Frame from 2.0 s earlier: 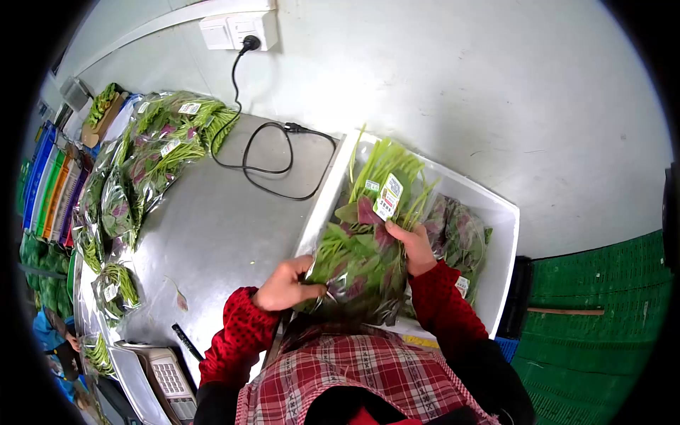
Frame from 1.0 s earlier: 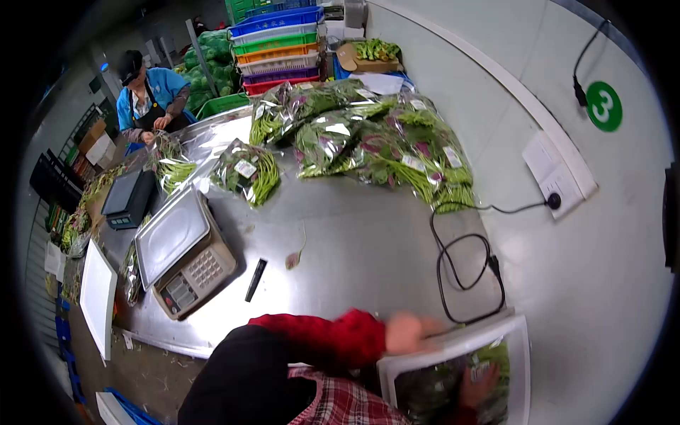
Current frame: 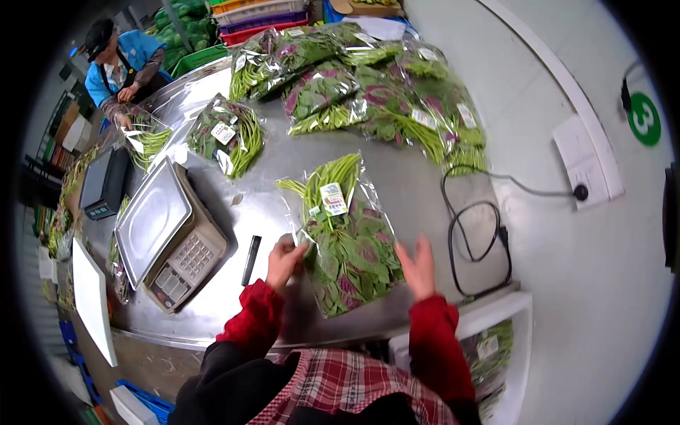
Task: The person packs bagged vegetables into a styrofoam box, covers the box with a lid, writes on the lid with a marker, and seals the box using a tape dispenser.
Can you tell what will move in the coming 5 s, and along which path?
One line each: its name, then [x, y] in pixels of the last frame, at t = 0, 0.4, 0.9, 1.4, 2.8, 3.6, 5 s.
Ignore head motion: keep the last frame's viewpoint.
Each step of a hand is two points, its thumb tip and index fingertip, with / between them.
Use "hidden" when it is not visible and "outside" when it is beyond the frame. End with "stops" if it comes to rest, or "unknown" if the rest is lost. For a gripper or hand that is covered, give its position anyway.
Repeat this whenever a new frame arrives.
bag of leafy greens: [345, 239] [401, 344] [474, 402] [476, 384] hidden [479, 384] hidden
bag of leafy greens: [398, 115] [398, 115] [398, 115] [398, 115] [497, 286] [476, 412] [472, 412]
left hand: [307, 242]/[305, 250] [387, 288]/[394, 280] [477, 390]/[494, 371] [424, 413]/[447, 407] [488, 341]/[498, 344] outside [421, 183]/[428, 181]
right hand: [396, 248]/[416, 238] [433, 332]/[438, 311] [473, 405]/[481, 403] [479, 369]/[499, 363] [506, 373]/[546, 363] outside [463, 306]/[476, 300]

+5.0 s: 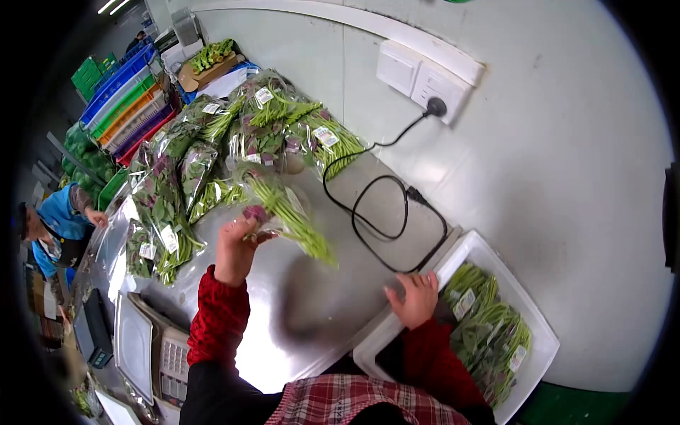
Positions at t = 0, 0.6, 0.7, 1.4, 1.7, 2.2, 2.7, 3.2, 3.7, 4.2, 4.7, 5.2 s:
bag of leafy greens: [278, 207] [489, 334] [464, 334] [439, 331] [445, 334] [448, 318] stops
bag of leafy greens: hidden hidden hidden hidden [238, 182] [246, 157] [261, 154] [364, 318] [500, 371] [476, 345] hidden hidden
left hand: [247, 221]/[259, 212] [407, 392]/[418, 386] [404, 380]/[412, 374] [424, 388]/[440, 344] [404, 353]/[409, 323] [245, 183]/[241, 195] [280, 181]/[277, 188] [294, 348]/[302, 305] [439, 401]/[445, 379] [445, 402]/[469, 382] [206, 249]/[182, 253] [173, 251]/[167, 260]
right hand: [391, 289]/[402, 276] [514, 340]/[503, 324] [486, 339]/[482, 325] [441, 316]/[467, 293] [457, 320]/[482, 298] [352, 297]/[365, 278] [357, 302]/[371, 287] [431, 295]/[397, 293] [493, 372]/[501, 364] [477, 332]/[503, 314] [493, 324]/[514, 313] [388, 316]/[393, 292]

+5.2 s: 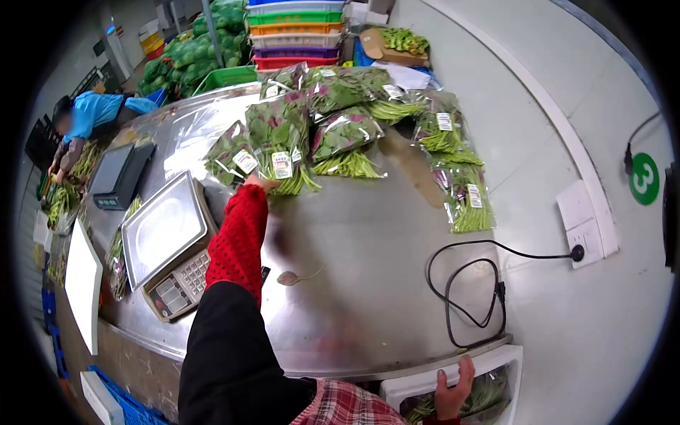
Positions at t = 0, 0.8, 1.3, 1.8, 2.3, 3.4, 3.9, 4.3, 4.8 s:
bag of leafy greens: [279, 143] outside outside outside outside outside outside stops
bag of leafy greens: [234, 157] [234, 157] [234, 157] [234, 157] [234, 157] [234, 157] [234, 157] [265, 191] [363, 286]
left hand: [279, 182]/[262, 184] outside outside outside outside outside/[498, 409] [455, 359]/[467, 338] unknown
right hand: [443, 375]/[463, 360] outside outside outside outside outside outside unknown

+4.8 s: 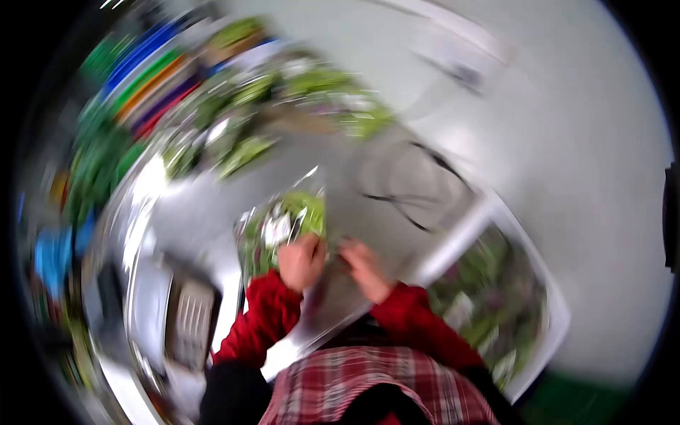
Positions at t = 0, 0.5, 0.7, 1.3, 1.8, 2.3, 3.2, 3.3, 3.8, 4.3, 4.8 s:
bag of leafy greens: [282, 228] [521, 304] [543, 323] [526, 310] [520, 309] stops
bag of leafy greens: [225, 133] [225, 133] [225, 133] [225, 133] [225, 133] [226, 132] [335, 237] [352, 244] [497, 283] [501, 279] [493, 273]
left hand: [323, 247]/[318, 250] [471, 330]/[494, 311] [514, 335]/[539, 313] [508, 333]/[530, 305] [475, 273]/[476, 244] [218, 146]/[231, 153] [274, 250]/[263, 248] [277, 235]/[262, 231] [451, 243]/[445, 237] [512, 271]/[518, 243] [496, 277]/[495, 249]
right hand: [352, 248]/[346, 239] [542, 328]/[540, 311] [562, 345]/[559, 332] [538, 320]/[550, 313] [509, 347]/[523, 334] [495, 283]/[514, 266] [374, 234]/[374, 228] [391, 244]/[390, 240] [558, 299]/[555, 292] [525, 299]/[546, 281] [510, 299]/[528, 282]

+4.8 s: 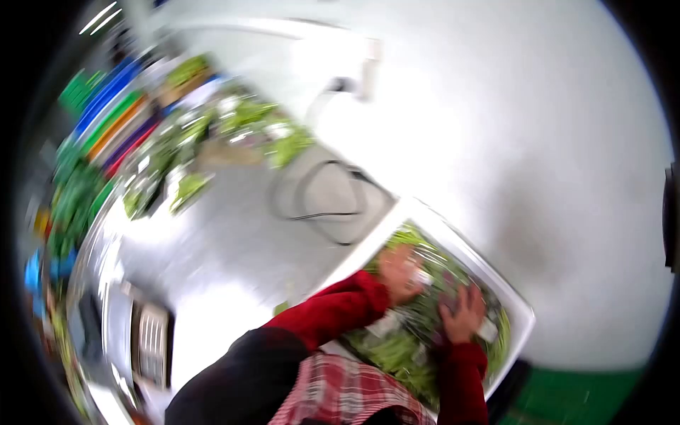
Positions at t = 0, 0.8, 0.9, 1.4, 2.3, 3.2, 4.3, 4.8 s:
bag of leafy greens: [436, 282] [457, 300] stops
bag of leafy greens: [185, 186] [188, 174] [190, 173] [207, 200] [409, 302] [407, 293] hidden hidden
bag of leafy greens: [152, 149] [152, 149] [152, 149] [152, 149] [152, 149] [152, 149] [152, 149] [166, 167]
left hand: [422, 286]/[419, 256] [181, 194]/[171, 204] [182, 193]/[176, 203] [180, 215]/[186, 210] [372, 348]/[394, 304] [363, 357]/[380, 305] [162, 195]/[167, 205] [182, 192]/[187, 196]
right hand: [444, 308]/[463, 288] [320, 262]/[321, 244] [323, 269]/[325, 251] [320, 272]/[330, 259] [411, 312]/[421, 308] [400, 254]/[416, 236] [300, 281]/[309, 257] [303, 279]/[310, 263]

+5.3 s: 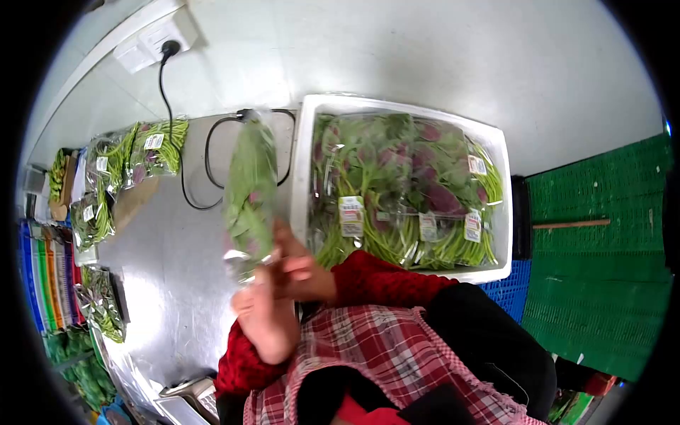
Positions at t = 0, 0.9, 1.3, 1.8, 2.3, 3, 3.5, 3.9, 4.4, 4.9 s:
bag of leafy greens: [252, 197] [420, 193] [411, 195] [402, 188] [406, 182] stops
bag of leafy greens: [157, 149] [157, 149] [157, 149] [157, 149] [158, 148] [121, 238] [425, 157] [489, 196] [478, 193] [474, 197]
left hand: [253, 275]/[278, 243] [427, 257]/[437, 206] [419, 252]/[425, 209] [413, 271]/[414, 226] [164, 155]/[170, 170] [114, 287]/[114, 270] [438, 282]/[448, 276] [465, 251]/[457, 252] [447, 164]/[444, 131] [440, 164]/[429, 132]
right hand: [276, 219]/[270, 204] [464, 169]/[478, 154] [398, 177]/[403, 144] [397, 168]/[401, 128] [263, 199]/[260, 182] [262, 210]/[260, 218] [491, 183]/[451, 175] [502, 205]/[494, 197] [459, 157]/[468, 135] [452, 158]/[459, 138]

